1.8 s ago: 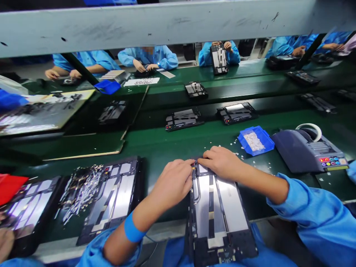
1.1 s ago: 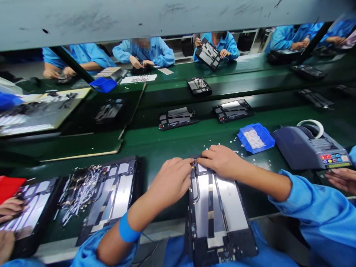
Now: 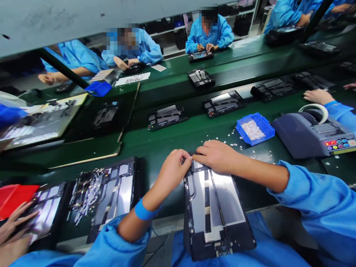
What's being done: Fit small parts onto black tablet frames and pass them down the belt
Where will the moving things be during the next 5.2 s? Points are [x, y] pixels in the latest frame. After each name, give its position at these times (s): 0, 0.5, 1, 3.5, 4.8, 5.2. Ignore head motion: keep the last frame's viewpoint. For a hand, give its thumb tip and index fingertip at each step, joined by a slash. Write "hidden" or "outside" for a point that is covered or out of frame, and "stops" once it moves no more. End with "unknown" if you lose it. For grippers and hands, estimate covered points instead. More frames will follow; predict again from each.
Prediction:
black tablet frame: [167, 116] [167, 116] [167, 116] [165, 179] [214, 208] [214, 208]
left hand: [189, 158]/[189, 161] [189, 159]/[187, 156] [187, 164]/[184, 156] [152, 186]/[156, 168] [181, 164]/[187, 166] [184, 168]/[187, 165]
right hand: [202, 160]/[197, 160] [204, 160]/[197, 159] [204, 159]/[192, 156] [224, 198]/[207, 169] [196, 162]/[189, 161] [188, 162]/[185, 164]

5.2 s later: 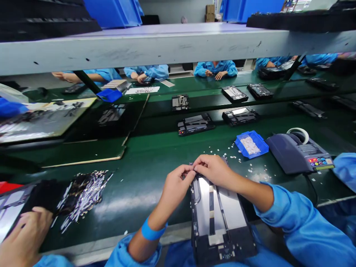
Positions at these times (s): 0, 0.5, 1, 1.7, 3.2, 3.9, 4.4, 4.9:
left hand: [193, 172]/[195, 170] [195, 175]/[197, 178] [194, 171]/[192, 173] [193, 175]/[193, 178] [182, 170]/[185, 168] [188, 175]/[192, 167] [185, 176]/[194, 168] [191, 164]/[193, 163]
right hand: [196, 167]/[194, 169] [200, 170]/[198, 173] [256, 146]/[256, 147] [205, 167]/[203, 170] [208, 159]/[210, 164] [199, 163]/[202, 168] [199, 164]/[200, 167] [211, 168]/[202, 167]

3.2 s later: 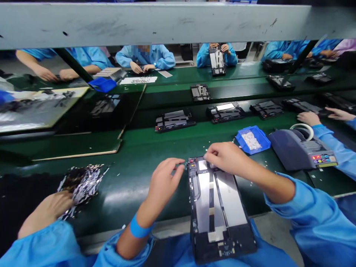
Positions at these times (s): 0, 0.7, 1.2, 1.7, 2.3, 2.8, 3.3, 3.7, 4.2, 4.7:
small piece of tape: hidden hidden hidden hidden [316, 165] [270, 158] [185, 166] hidden hidden hidden
left hand: [181, 165]/[184, 164] [187, 170]/[192, 162] [184, 171]/[193, 164] [190, 159]/[192, 158] [194, 152]/[187, 157] [214, 165]/[210, 161] [186, 162]/[184, 165] [192, 168]/[193, 171] [192, 161]/[192, 164] [194, 158]/[194, 162]
right hand: [209, 155]/[210, 160] [199, 158]/[201, 164] [199, 159]/[200, 162] [212, 164]/[202, 163] [321, 164]/[320, 169] [275, 163]/[274, 166] [211, 162]/[205, 161] [207, 162]/[200, 160] [208, 162]/[202, 161] [208, 162]/[204, 161]

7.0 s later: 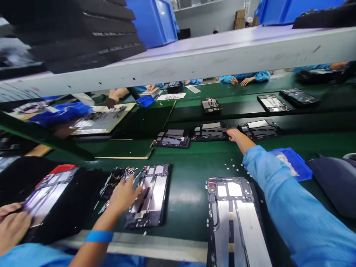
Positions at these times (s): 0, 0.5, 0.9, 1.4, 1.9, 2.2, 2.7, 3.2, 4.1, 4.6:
black tablet frame: [211, 131] [178, 132] [176, 137] [172, 151] [240, 237] [244, 247] [246, 255] stops
left hand: [145, 181]/[140, 172] [195, 180]/[192, 172] [195, 187]/[191, 179] [174, 155]/[181, 153] [213, 239]/[209, 206] [210, 233]/[202, 201] [207, 187]/[220, 182] [213, 194]/[220, 199] [214, 197]/[217, 200] [218, 202]/[220, 204]
right hand: [222, 125]/[222, 126] [190, 130]/[192, 131] unknown

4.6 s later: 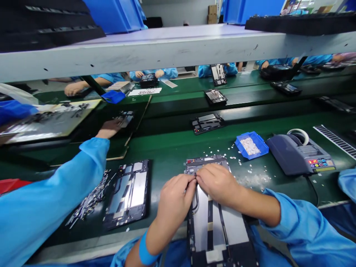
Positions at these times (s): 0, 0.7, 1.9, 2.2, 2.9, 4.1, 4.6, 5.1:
left hand: [193, 181]/[196, 183] [190, 176]/[184, 177] [191, 177]/[185, 180] [187, 180]/[185, 181] [184, 177]/[189, 171] [196, 168]/[190, 166] [196, 160]/[190, 164] unknown
right hand: [199, 176]/[199, 181] [261, 148]/[260, 150] [238, 154]/[238, 157] [255, 143]/[254, 148] [197, 166]/[200, 172] [215, 178]/[206, 176] [331, 163]/[330, 170] [316, 168]/[310, 171]

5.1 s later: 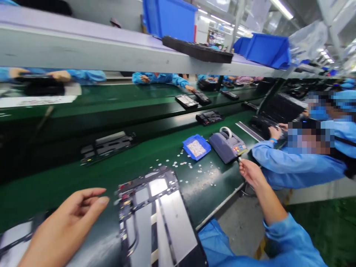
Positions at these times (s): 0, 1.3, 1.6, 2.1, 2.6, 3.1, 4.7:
right hand: [238, 154]/[237, 158] [148, 193]/[139, 193] [150, 193]/[143, 192] [152, 191]/[143, 192] [151, 191]/[144, 192] [151, 191]/[143, 192] [183, 182]/[177, 173]

